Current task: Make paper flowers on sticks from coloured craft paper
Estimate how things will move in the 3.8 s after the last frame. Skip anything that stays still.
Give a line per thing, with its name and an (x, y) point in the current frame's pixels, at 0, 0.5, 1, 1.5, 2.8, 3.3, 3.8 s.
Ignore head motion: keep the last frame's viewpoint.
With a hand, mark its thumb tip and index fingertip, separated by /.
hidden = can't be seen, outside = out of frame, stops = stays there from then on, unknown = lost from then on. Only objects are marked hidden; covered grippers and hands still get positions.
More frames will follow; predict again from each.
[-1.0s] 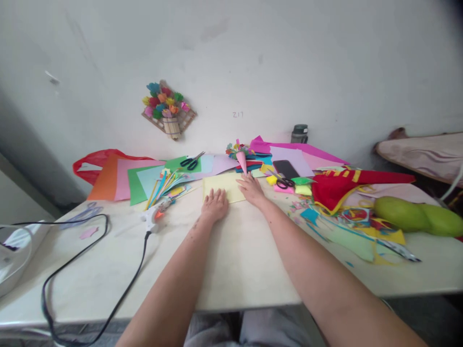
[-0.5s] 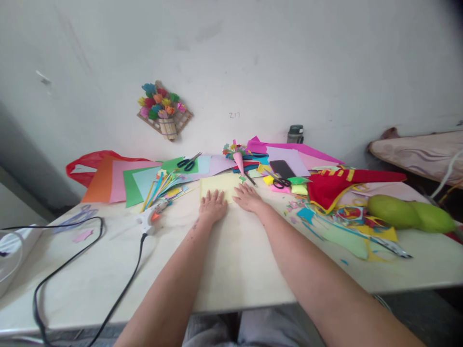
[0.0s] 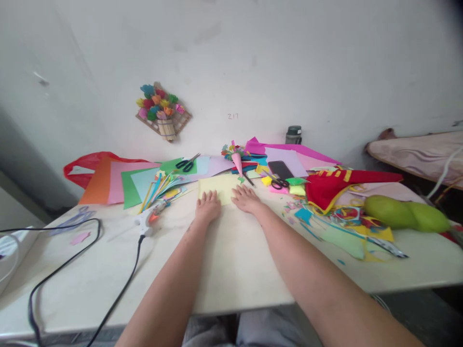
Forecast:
left hand: (219, 201)/(215, 191) (216, 202)/(214, 191) (216, 201)/(213, 195) (196, 190)/(197, 192) (219, 203)/(219, 205) stops
right hand: (232, 197)/(233, 189) (234, 195)/(231, 193) (234, 201)/(232, 202) stops

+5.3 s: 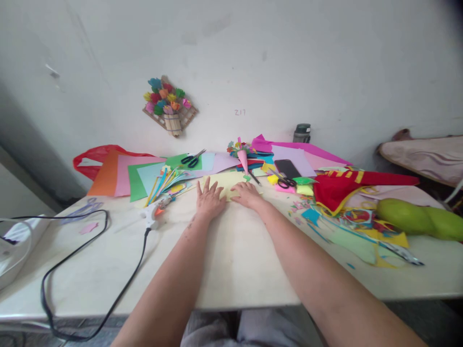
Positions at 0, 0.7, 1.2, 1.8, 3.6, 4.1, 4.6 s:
left hand: (225, 197)/(224, 190) (224, 199)/(227, 190) (224, 199)/(226, 190) (242, 204)/(243, 197) (247, 207)/(247, 198) unknown
right hand: (231, 197)/(231, 191) (239, 197)/(242, 197) (241, 197)/(245, 199) (244, 196)/(246, 197) unknown

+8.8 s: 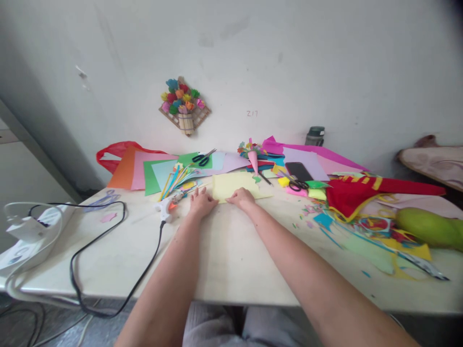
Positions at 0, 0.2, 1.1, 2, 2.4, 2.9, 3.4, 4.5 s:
left hand: (217, 202)/(213, 204) (217, 202)/(212, 204) (219, 200)/(208, 190) (217, 194)/(220, 186) (224, 202)/(226, 203) (224, 200)/(225, 202) (223, 200)/(224, 201) (217, 198)/(214, 200)
right hand: (226, 201)/(230, 201) (225, 201)/(231, 201) (222, 201)/(232, 200) (232, 200)/(233, 199) (235, 199)/(234, 199) (236, 199)/(233, 202) (233, 199)/(231, 201) (230, 197)/(234, 200)

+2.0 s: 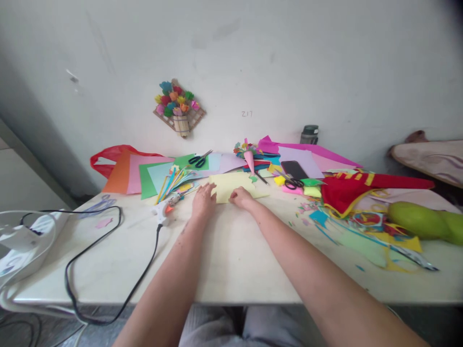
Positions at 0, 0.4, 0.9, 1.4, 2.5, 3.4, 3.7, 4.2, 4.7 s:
left hand: (213, 195)/(217, 187) (221, 203)/(223, 204) (221, 201)/(222, 203) (220, 201)/(221, 202) (214, 199)/(211, 201) (231, 202)/(230, 197) (235, 206)/(228, 195) (213, 198)/(212, 200) (213, 201)/(210, 202)

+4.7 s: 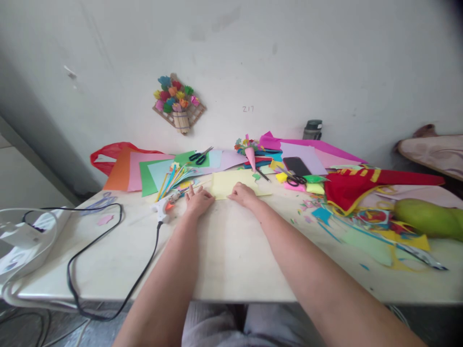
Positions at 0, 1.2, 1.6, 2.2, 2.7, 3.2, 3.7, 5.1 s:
left hand: (214, 198)/(211, 199) (214, 198)/(212, 200) (214, 198)/(211, 200) (233, 196)/(232, 197) (230, 198)/(220, 195) (233, 200)/(228, 199) (235, 201)/(230, 196) (235, 199)/(233, 192)
right hand: (228, 196)/(233, 198) (237, 196)/(242, 197) (242, 195)/(248, 197) unknown

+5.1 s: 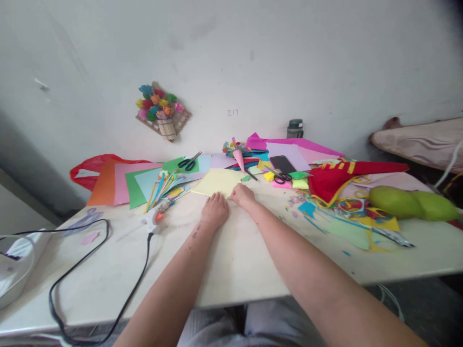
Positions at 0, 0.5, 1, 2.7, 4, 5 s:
left hand: (226, 202)/(224, 196) (227, 202)/(227, 195) (227, 202)/(228, 195) (232, 203)/(232, 196) (229, 206)/(224, 196) (214, 196)/(214, 198)
right hand: (229, 197)/(232, 197) (229, 198)/(234, 196) (231, 200)/(237, 197) (237, 201)/(241, 195) (229, 204)/(225, 200) (235, 197)/(236, 193)

